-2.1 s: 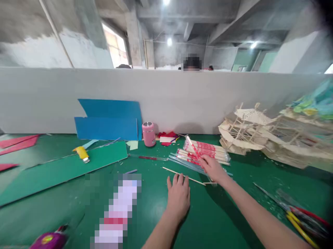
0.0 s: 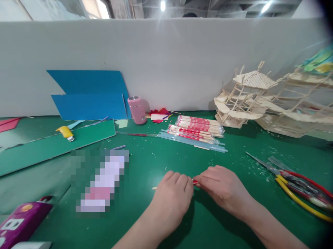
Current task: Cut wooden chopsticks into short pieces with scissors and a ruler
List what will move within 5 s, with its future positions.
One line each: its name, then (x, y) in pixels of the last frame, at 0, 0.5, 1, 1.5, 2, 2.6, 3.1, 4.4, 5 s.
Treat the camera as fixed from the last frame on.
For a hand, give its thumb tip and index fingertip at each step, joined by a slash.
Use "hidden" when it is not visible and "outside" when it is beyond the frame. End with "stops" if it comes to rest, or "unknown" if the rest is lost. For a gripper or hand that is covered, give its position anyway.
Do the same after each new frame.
pair of wooden chopsticks: (195, 182) (189, 169) (197, 176) (191, 177) (193, 185) (200, 174) (247, 147) (228, 156) (162, 165)
red-printed clear chopstick wrapper: (195, 182) (188, 170) (195, 179) (190, 178) (192, 186) (187, 184) (167, 155) hidden hidden
left hand: (187, 189)/(189, 192) (178, 176)/(182, 182) (195, 186)/(195, 201) (190, 180)/(193, 180) (195, 187)/(197, 200) (190, 183)/(192, 196) (165, 163)/(168, 167) (236, 222)/(233, 200) (162, 178)/(165, 183)
right hand: (199, 186)/(195, 186) (217, 158)/(217, 141) (199, 170)/(190, 174) (188, 181)/(179, 174) (216, 159)/(204, 165) (215, 156)/(204, 162) (274, 142)/(269, 143) (255, 133)/(243, 140) (194, 181)/(192, 180)

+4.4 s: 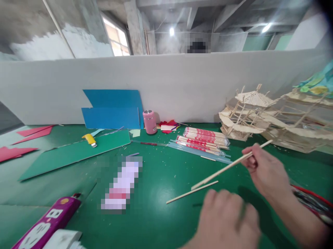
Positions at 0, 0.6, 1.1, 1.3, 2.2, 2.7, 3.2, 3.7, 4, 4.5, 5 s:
single wooden chopstick: (193, 192) (190, 190) (194, 171) (194, 164) (191, 164) (191, 164) (197, 162) (196, 170) (194, 170) stops
pair of wooden chopsticks: (232, 165) (175, 170) (192, 159) (194, 157) (200, 166) (202, 166) (210, 174) (216, 172) (218, 173) (220, 172) (245, 154)
left hand: (240, 224)/(238, 205) (175, 181)/(177, 186) (189, 170)/(194, 176) (192, 165)/(198, 174) (196, 178)/(201, 186) (196, 181)/(201, 190) (195, 164)/(199, 163) (191, 170)/(193, 175) (192, 170)/(193, 176) (185, 149)/(188, 150) unknown
right hand: (253, 146)/(244, 152) (202, 187)/(200, 186) (202, 173)/(201, 174) (201, 167)/(197, 165) (200, 163)/(198, 166) (204, 161)/(201, 164) (209, 164)/(206, 173) (214, 163)/(212, 173) (216, 164)/(215, 174) (220, 162)/(219, 172) (239, 142)/(240, 152)

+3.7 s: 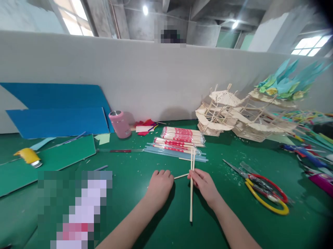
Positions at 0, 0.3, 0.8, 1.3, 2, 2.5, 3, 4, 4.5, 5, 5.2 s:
single wooden chopstick: (173, 179) (172, 181) (170, 180) (170, 180) (170, 181) (165, 174) (182, 170) (184, 166) (171, 185) (172, 168) (181, 164)
pair of wooden chopsticks: (192, 182) (194, 182) (197, 180) (217, 165) (190, 189) (199, 181) (196, 181) stops
scissors with red and yellow handles: (255, 184) (255, 184) (255, 184) (255, 184) (255, 184) (255, 184) (255, 184) (256, 184) (255, 188) (240, 179) (231, 174)
left hand: (168, 180)/(171, 184) (170, 180)/(171, 185) (161, 159)/(164, 159) unknown
right hand: (191, 170)/(189, 180) (192, 171)/(191, 181) (196, 168)/(196, 178) (212, 150)/(213, 159) (183, 179)/(193, 188) (192, 174)/(200, 180) (202, 163)/(196, 165) (265, 193)/(261, 182) (261, 198)/(261, 188) unknown

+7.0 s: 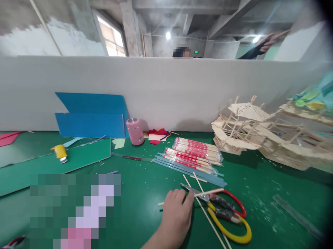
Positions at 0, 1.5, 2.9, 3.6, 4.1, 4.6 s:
single wooden chopstick: (193, 196) (206, 219) (187, 204) (180, 197) (171, 192) (174, 178)
scissors with red and yellow handles: (217, 205) (217, 205) (217, 205) (216, 207) (225, 205) (238, 211)
left hand: (189, 202)/(195, 195) (199, 224)/(204, 215) (184, 207)/(188, 200) (177, 202)/(180, 195) (171, 196)/(173, 190) (177, 180)/(180, 176)

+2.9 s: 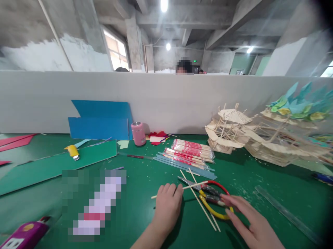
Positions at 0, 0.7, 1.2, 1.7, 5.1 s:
single wooden chopstick: (181, 189) (176, 185) (169, 180) (171, 167) (170, 169)
scissors with red and yellow handles: (208, 194) (206, 194) (213, 192) (220, 191) hidden
left hand: (179, 191)/(182, 187) (173, 188)/(176, 183) (168, 183)/(171, 178) (173, 168)/(175, 166) (186, 168)/(187, 171)
right hand: (230, 215)/(222, 201) (218, 199)/(214, 191) (223, 200)/(214, 189) (217, 201)/(213, 188) unknown

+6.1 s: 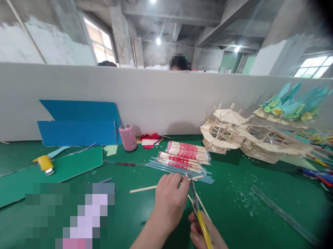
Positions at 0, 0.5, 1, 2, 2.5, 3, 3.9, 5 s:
single wooden chopstick: (168, 184) (166, 183) (167, 184) (170, 191) (171, 191) (173, 191) (172, 192) (173, 199)
scissors with red and yellow handles: (198, 212) (197, 211) (199, 214) hidden hidden (203, 216) (202, 218) hidden
left hand: (186, 182)/(187, 183) (184, 182)/(185, 182) (186, 184)/(187, 184) (191, 191)/(193, 188) (191, 193)/(193, 191) (192, 189)/(194, 188) (187, 190)/(192, 197) (189, 193)/(188, 207)
right hand: (191, 227)/(190, 220) (186, 225)/(186, 219) (194, 207)/(193, 227) unknown

